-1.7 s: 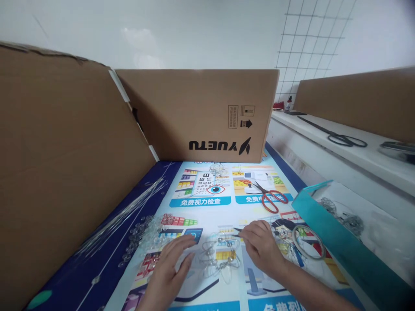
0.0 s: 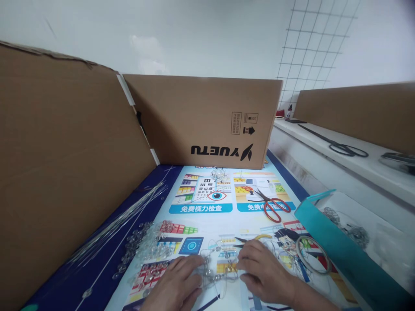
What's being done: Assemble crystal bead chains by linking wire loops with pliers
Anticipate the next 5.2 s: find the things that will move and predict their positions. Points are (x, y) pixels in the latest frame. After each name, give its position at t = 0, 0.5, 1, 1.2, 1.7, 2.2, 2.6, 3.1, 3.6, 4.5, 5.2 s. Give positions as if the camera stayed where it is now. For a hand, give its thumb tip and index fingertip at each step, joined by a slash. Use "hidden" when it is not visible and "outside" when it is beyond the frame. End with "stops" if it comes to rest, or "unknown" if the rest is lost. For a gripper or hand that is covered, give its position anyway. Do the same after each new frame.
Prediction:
left hand: (195, 287)/(198, 291) (190, 269)/(198, 263) (191, 273)/(199, 276) (193, 275)/(197, 277) (191, 274)/(191, 282) (187, 277)/(186, 293) (206, 302)/outside (202, 298)/(210, 279) (195, 281)/(203, 287) (195, 273)/(184, 289) (195, 272)/(183, 288)
right hand: (247, 273)/(237, 271) (242, 268)/(232, 263) (238, 277)/(228, 268) (238, 277)/(228, 268) (240, 278)/(248, 285) (239, 280)/(247, 286) (236, 291)/(235, 290) (236, 280)/(236, 284) (239, 275)/(234, 278) (237, 302)/(250, 300) (238, 263)/(231, 252)

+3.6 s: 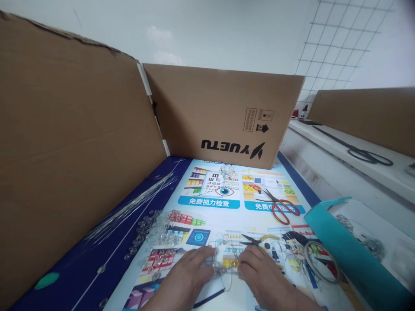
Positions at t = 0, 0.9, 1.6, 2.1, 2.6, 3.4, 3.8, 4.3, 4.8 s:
left hand: (202, 273)/(210, 279) (202, 265)/(192, 279) (202, 264)/(191, 278) (193, 268)/(187, 275) stops
right hand: (245, 272)/(241, 275) (243, 299)/(256, 299) (245, 261)/(239, 249) (249, 283)/(258, 293) (253, 287)/(259, 297) (250, 285)/(259, 296) stops

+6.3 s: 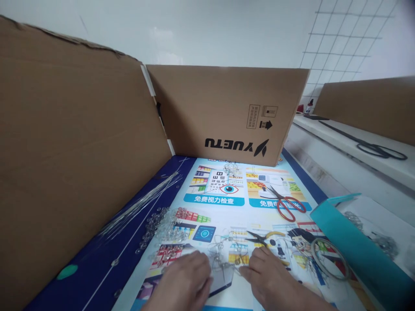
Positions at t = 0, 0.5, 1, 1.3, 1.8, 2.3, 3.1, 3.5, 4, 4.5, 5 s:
wire loop chain with crystal beads: (227, 257) (228, 256) (227, 257) (227, 257) (227, 256) (227, 255) (230, 255) (233, 254) (235, 254) (237, 257) (229, 253)
right hand: (252, 280)/(240, 275) (252, 277)/(240, 275) (251, 277)/(241, 275) (252, 276)/(243, 276) (252, 276)/(244, 274) (248, 274)/(245, 275) (247, 278)/(246, 276) (250, 282)/(246, 278) (250, 282)/(247, 279) (263, 254)/(258, 254) (274, 240)/(270, 241)

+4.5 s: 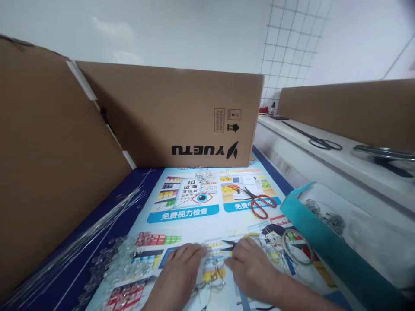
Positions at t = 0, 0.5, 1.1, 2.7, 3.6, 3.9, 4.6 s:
yellow-handled pliers: (240, 243) (241, 244) (280, 227) (260, 241) (250, 241) (240, 265) (237, 274)
wire loop chain with crystal beads: (209, 272) (201, 271) (205, 273) (207, 295) (201, 298) (206, 296) (209, 292)
left hand: (192, 264)/(208, 250) (191, 263)/(195, 249) (194, 270)/(198, 259) (186, 278)/(185, 288) (156, 258)/(157, 268) (195, 290)/(203, 290) (210, 301)/outside
right hand: (237, 261)/(232, 262) (248, 241)/(245, 244) (286, 218)/(269, 221) (257, 244)/(258, 243) (249, 244)/(249, 246) (235, 273)/(237, 275) (231, 278)/(239, 280)

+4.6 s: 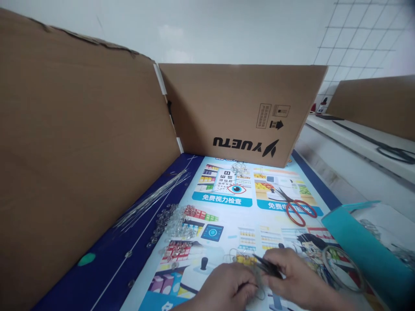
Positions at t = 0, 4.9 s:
yellow-handled pliers: (275, 270) (286, 231)
left hand: (248, 283)/(254, 297) (218, 301)/(221, 296)
right hand: (269, 272)/(278, 276) (269, 281)/(256, 277)

